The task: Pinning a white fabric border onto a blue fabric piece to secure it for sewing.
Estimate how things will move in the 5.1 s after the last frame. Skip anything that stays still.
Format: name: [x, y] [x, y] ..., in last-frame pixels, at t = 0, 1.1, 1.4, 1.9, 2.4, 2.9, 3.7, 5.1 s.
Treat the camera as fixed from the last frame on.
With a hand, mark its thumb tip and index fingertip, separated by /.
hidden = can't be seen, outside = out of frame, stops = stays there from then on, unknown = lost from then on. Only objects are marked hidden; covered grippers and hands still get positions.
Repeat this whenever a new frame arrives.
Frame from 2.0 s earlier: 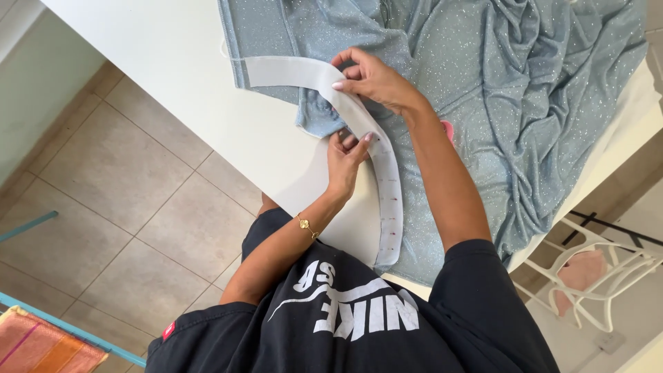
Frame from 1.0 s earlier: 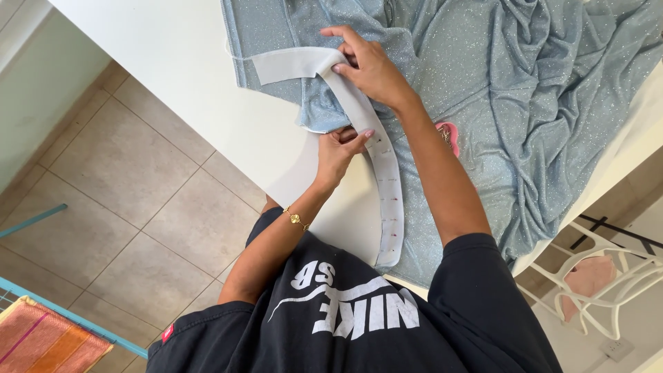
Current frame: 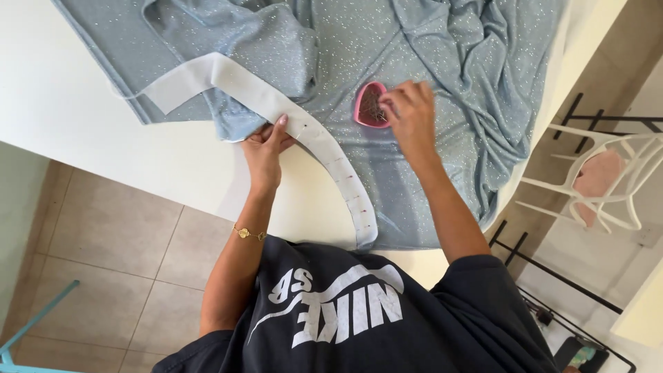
white fabric border strip: [297, 122] [296, 119] [283, 112] [285, 116] [284, 115] [275, 108] [284, 114] [294, 122]
sewing pin: hidden [339, 110] [288, 114] [293, 112] [293, 111] [288, 113] [289, 108] [285, 116]
left hand: [286, 117]/[282, 118] [284, 115]/[281, 117] [281, 116]/[282, 118] [278, 113]/[284, 121] [276, 112]/[281, 118] [277, 113]/[279, 113] [282, 114]/[278, 108] [273, 105]/[264, 110]
right hand: [380, 103]/[384, 101] [341, 114]/[336, 113] [294, 114]/[287, 119] [291, 112]/[293, 98] [292, 111]/[295, 96] [286, 117]/[288, 110] [287, 106]/[285, 87] [387, 104]/[390, 95]

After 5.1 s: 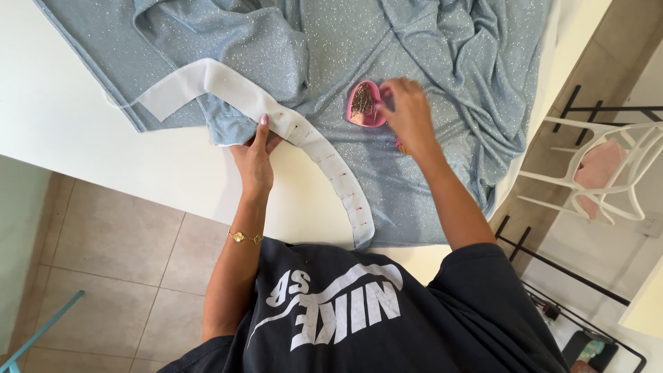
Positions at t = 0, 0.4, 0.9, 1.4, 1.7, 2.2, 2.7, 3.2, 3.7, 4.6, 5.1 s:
sparkly blue fabric: [368, 67] [370, 65] [366, 66] [365, 66] [366, 67] [369, 63] [366, 66] [363, 56] [363, 53] [366, 62] [367, 63]
left hand: [265, 107]/[257, 112] [266, 108]/[260, 112] [248, 115]/[255, 113] [219, 128]/[226, 118] [229, 124]/[228, 116] [259, 114]/[243, 107] [255, 111]/[243, 106] [250, 112]/[245, 104] [250, 113]/[242, 102] stops
right hand: [380, 102]/[382, 93] [382, 90]/[379, 92] [375, 106]/[378, 105] [378, 110]/[379, 101] [377, 112]/[377, 108] [386, 108]/[386, 105] [381, 114]/[380, 110] [386, 103]/[388, 103] [385, 99]/[383, 99] [385, 111]/[380, 96] [371, 119]/[371, 113]

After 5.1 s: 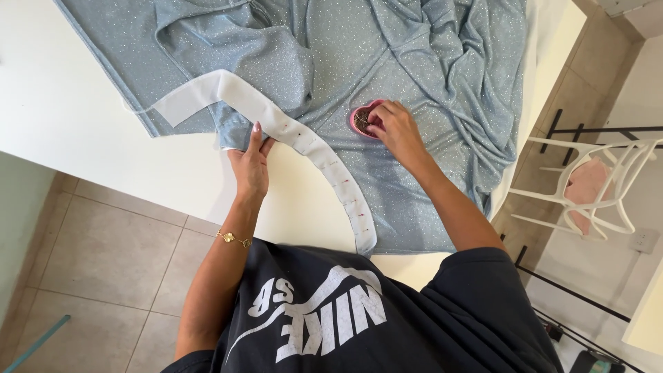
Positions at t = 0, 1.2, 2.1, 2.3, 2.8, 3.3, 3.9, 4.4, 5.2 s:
white fabric border strip: [288, 130] [287, 131] [288, 130] [288, 132] [291, 134] [290, 132] [265, 125] stops
sparkly blue fabric: [368, 75] [368, 79] [366, 77] [365, 78] [369, 81] [364, 76] [345, 73] stops
sewing pin: hidden [372, 117] [339, 150] [319, 158] [311, 160] [278, 115] hidden hidden hidden
left hand: [258, 122]/[248, 112] [258, 122]/[248, 115] [238, 129]/[233, 117] [234, 130]/[232, 116] [246, 132]/[235, 118] [245, 129]/[237, 116] [253, 130]/[243, 116] [259, 125]/[244, 113] [258, 124]/[242, 112]
right hand: [371, 129]/[371, 124] [380, 127]/[373, 116] [346, 149]/[341, 144] [325, 160]/[320, 156] [316, 162]/[313, 155] [287, 112]/[279, 118] [213, 84]/[217, 103] [208, 85]/[213, 104] [206, 89]/[210, 107]

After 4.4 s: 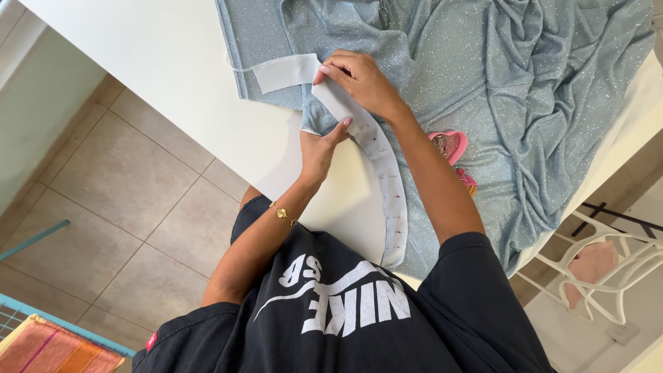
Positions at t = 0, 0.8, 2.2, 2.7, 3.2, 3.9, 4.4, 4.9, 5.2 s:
left hand: [349, 118]/[334, 99] [349, 117]/[332, 97] [343, 117]/[336, 106] [343, 114]/[333, 104] [343, 117]/[333, 106] [347, 117]/[339, 106] [347, 119]/[338, 106] [348, 119]/[343, 110] [348, 116]/[344, 109]
right hand: [322, 65]/[316, 84] [319, 68]/[314, 86] [350, 104]/[357, 97] [351, 112]/[357, 113] [349, 112]/[355, 116] [350, 110]/[356, 111] [357, 105]/[362, 110] [356, 107]/[360, 111] [353, 104]/[360, 102]

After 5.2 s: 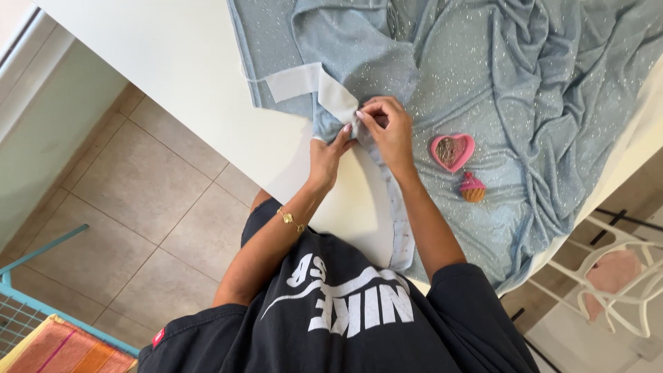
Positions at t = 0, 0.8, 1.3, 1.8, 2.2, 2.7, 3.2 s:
white fabric border strip: [356, 124] [361, 126] [361, 126] [361, 129] [362, 129] [376, 141] [374, 142]
left hand: [353, 121]/[349, 114] [344, 121]/[333, 127] [342, 115]/[332, 129] [340, 113]/[328, 130] [334, 111]/[328, 112] [337, 109]/[332, 104] [332, 110]/[327, 103]
right hand: [357, 109]/[365, 107] [312, 84]/[315, 69] [296, 86]/[284, 44] [295, 87]/[283, 46] [391, 130]/[392, 131] [446, 149]/[456, 149] [465, 158]/[473, 150]

